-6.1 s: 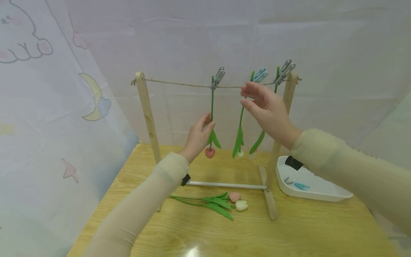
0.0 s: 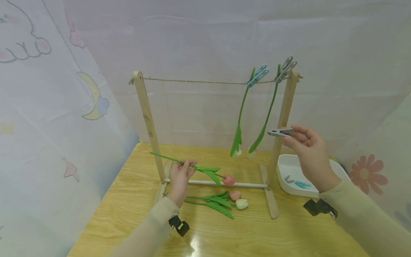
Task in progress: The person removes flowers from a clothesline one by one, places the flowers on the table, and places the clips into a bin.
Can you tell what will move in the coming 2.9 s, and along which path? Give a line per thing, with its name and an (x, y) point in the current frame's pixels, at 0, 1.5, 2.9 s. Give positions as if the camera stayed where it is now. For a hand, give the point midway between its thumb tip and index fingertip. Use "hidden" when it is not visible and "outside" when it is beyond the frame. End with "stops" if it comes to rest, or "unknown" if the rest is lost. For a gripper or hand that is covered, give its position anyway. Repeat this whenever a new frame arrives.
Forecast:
dark pink tulip: (194, 166) (198, 182) (202, 191)
gray clothespin: (281, 133) (291, 149) (303, 156)
left hand: (192, 161) (193, 180) (198, 190)
right hand: (293, 133) (304, 152) (315, 157)

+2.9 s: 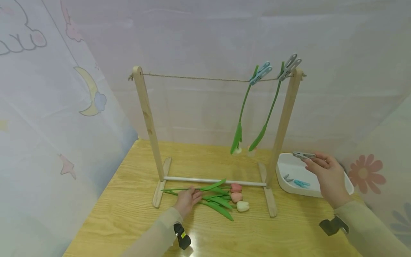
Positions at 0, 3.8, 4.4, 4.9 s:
gray clothespin: (304, 156) (297, 178) stops

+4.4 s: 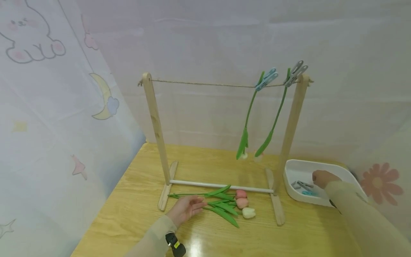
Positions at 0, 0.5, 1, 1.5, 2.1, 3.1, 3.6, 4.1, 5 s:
left hand: (203, 198) (202, 192) (198, 182) (198, 177) (199, 174) (204, 169) (208, 166) (211, 163) (216, 152)

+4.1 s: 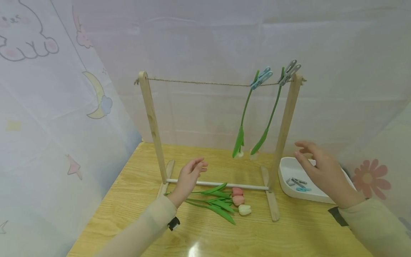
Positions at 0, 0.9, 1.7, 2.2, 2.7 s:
left hand: (207, 161) (212, 150) (214, 142) (218, 138) (224, 137)
right hand: (301, 149) (293, 141) (285, 126) (278, 112) (274, 103)

